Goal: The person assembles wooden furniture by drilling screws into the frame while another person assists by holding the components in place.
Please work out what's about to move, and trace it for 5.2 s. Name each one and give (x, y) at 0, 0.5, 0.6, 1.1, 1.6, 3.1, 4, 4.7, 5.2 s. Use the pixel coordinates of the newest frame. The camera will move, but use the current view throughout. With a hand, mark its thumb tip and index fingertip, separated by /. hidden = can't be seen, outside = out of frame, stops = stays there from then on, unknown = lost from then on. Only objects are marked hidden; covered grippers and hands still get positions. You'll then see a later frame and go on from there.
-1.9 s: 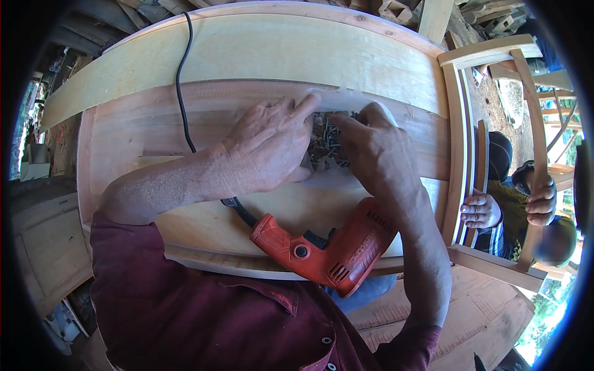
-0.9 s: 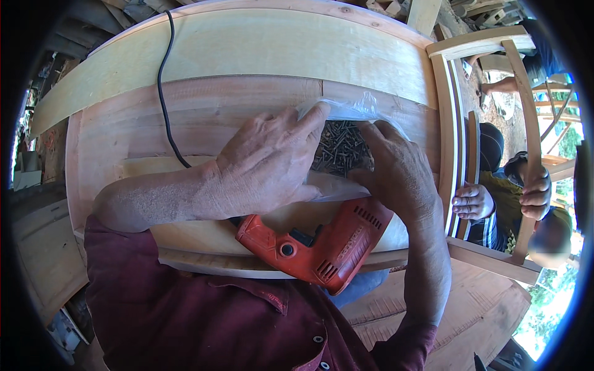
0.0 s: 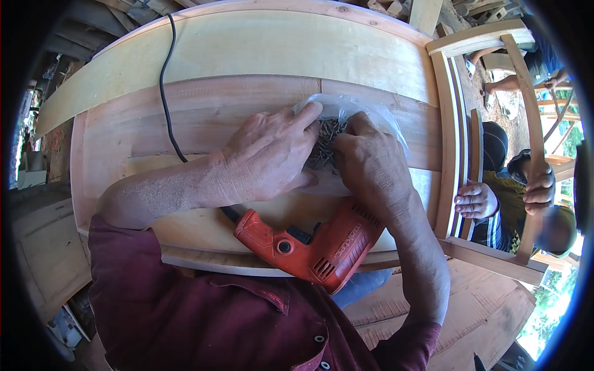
red corded electric drill: (329, 247) (329, 247) (329, 247) (329, 247) (336, 226) (355, 262) (447, 345) (402, 313) (393, 306)
small metal screw: hidden (368, 156) (372, 169) (370, 159) hidden hidden outside (436, 257) (431, 253)
left hand: (304, 177)/(308, 131) (359, 156)/(377, 140) (364, 164)/(382, 151) (364, 183)/(369, 178) (384, 197)/(382, 192) (406, 223)/(396, 212) outside (433, 258)/(433, 262) (432, 254)/(433, 259)
right hand: (346, 154)/(347, 150) (373, 167)/(364, 157) (380, 179)/(370, 162) (360, 293)/(363, 280) (285, 290)/(297, 264) (277, 309)/(290, 266) (419, 361)/(436, 337) (384, 341)/(397, 320) (379, 334)/(392, 313)

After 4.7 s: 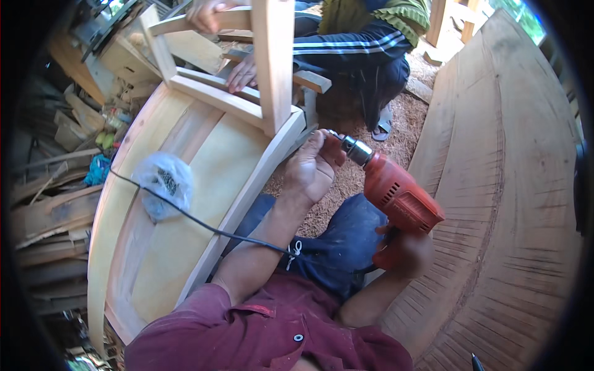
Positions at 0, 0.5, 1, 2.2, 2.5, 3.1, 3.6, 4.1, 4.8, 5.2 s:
red corded electric drill: (397, 198) (386, 203) (379, 206) stops
small metal screw: (322, 132) (308, 138) (304, 139) (295, 137) stops
left hand: (321, 136)/(329, 137) (310, 137)/(321, 137) (305, 140)/(316, 138) (294, 138)/(308, 137) (290, 135)/(305, 135) (292, 136)/(307, 136) (294, 136)/(308, 137) (292, 136)/(307, 136) (294, 137)/(307, 137) (297, 136)/(311, 137)
right hand: (412, 241)/(407, 207) (400, 242)/(396, 210) (395, 237)/(389, 207) (393, 234)/(398, 202) (391, 234)/(395, 203) (395, 232)/(400, 202) (394, 236)/(400, 204) stops

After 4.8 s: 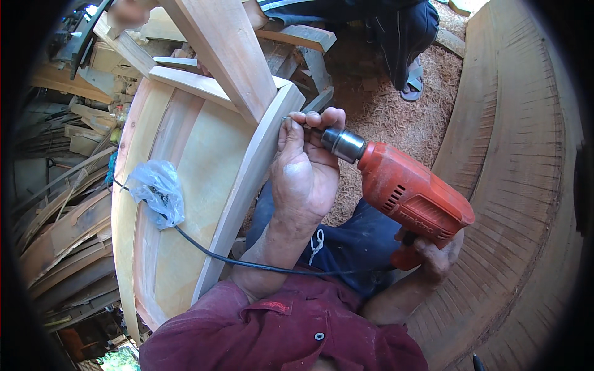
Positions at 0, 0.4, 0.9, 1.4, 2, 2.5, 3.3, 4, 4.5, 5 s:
right hand: (422, 244)/(432, 199) (424, 245)/(434, 198) (424, 241)/(433, 196) (425, 239)/(434, 198) (423, 242)/(432, 198) (423, 243)/(433, 198) (426, 238)/(433, 194) (423, 234)/(431, 190) (426, 230)/(432, 187) (420, 232)/(435, 197)

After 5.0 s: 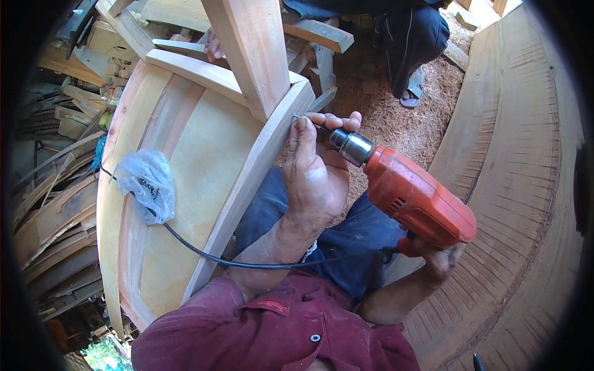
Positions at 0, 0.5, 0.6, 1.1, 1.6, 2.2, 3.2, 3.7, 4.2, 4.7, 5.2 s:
red corded electric drill: (416, 198) (406, 191) (408, 190) (407, 193) (405, 195) (410, 195) (413, 188) (409, 185) (412, 180) (405, 176) (396, 189)
small metal screw: (298, 118) (295, 119) (294, 119) (308, 130) (294, 125) (301, 126) (297, 122) (293, 120) (298, 117) (292, 117) (295, 130)
left hand: (296, 122)/(322, 121) (299, 149)/(306, 128) (319, 194)/(304, 155) (302, 115)/(240, 88) (304, 132)/(239, 88) (307, 135)/(240, 86) (265, 126)/(233, 81) (260, 124)/(232, 82) (281, 164)/(264, 125) (330, 283)/(391, 202) (424, 218)/(449, 192)
right hand: (414, 239)/(430, 205) (433, 236)/(426, 187) (434, 236)/(428, 188) (428, 235)/(425, 189) (423, 235)/(426, 195) (424, 237)/(433, 194) (426, 235)/(440, 182) (426, 238)/(441, 179) (433, 219)/(433, 168) (438, 222)/(432, 171) (437, 252)/(438, 187)

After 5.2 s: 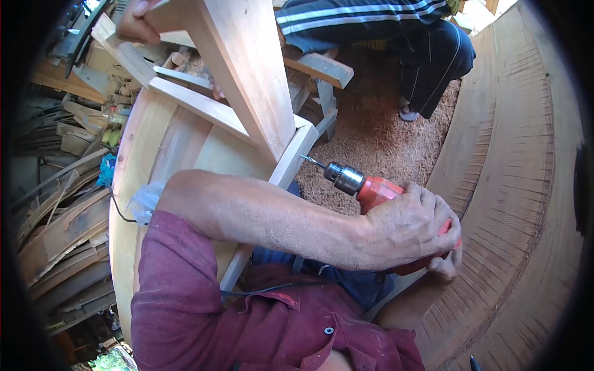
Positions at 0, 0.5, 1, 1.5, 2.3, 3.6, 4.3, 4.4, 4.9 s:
red corded electric drill: (401, 211) (408, 205) (409, 205) (405, 204) (405, 204) (398, 201) (401, 201) (404, 195) (405, 197)
small metal screw: (306, 159) (302, 163) (305, 169) (299, 168) (301, 169) (295, 164) (307, 161) stops
left hand: (426, 237)/(448, 214) (421, 226)/(448, 192) (419, 223)/(446, 192) (415, 224)/(442, 197) (416, 221)/(442, 195) (412, 219)/(437, 194) (405, 228)/(428, 191) (415, 220)/(437, 186) (407, 223)/(437, 185)
right hand: (437, 267)/(439, 206) (430, 260)/(454, 201) (425, 247)/(451, 203) (414, 252)/(439, 204) (416, 247)/(435, 206) (399, 248)/(412, 197) (418, 258)/(435, 195) (418, 250)/(441, 194) (414, 247)/(435, 191)

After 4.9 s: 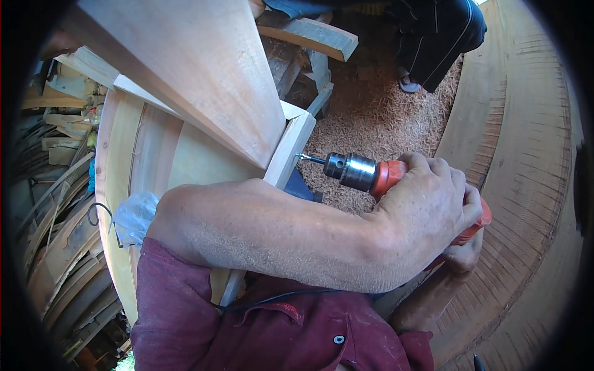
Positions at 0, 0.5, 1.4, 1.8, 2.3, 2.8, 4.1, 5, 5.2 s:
small metal screw: (302, 156) (299, 156) (303, 153) (305, 163) (302, 160) (305, 153) (310, 155) (317, 157) (310, 160)
left hand: (423, 226)/(457, 182) (421, 229)/(453, 187) (431, 232)/(455, 188) (433, 228)/(460, 181) (434, 224)/(454, 181) (418, 225)/(443, 185) (424, 225)/(447, 182) (427, 225)/(448, 182) (419, 236)/(444, 189)
right hand: (429, 250)/(450, 182) (433, 253)/(451, 188) (462, 259)/(462, 195) (435, 250)/(454, 191) (416, 243)/(440, 185) (428, 239)/(449, 178) (424, 238)/(453, 179) (420, 244)/(451, 190) (419, 244)/(448, 189)

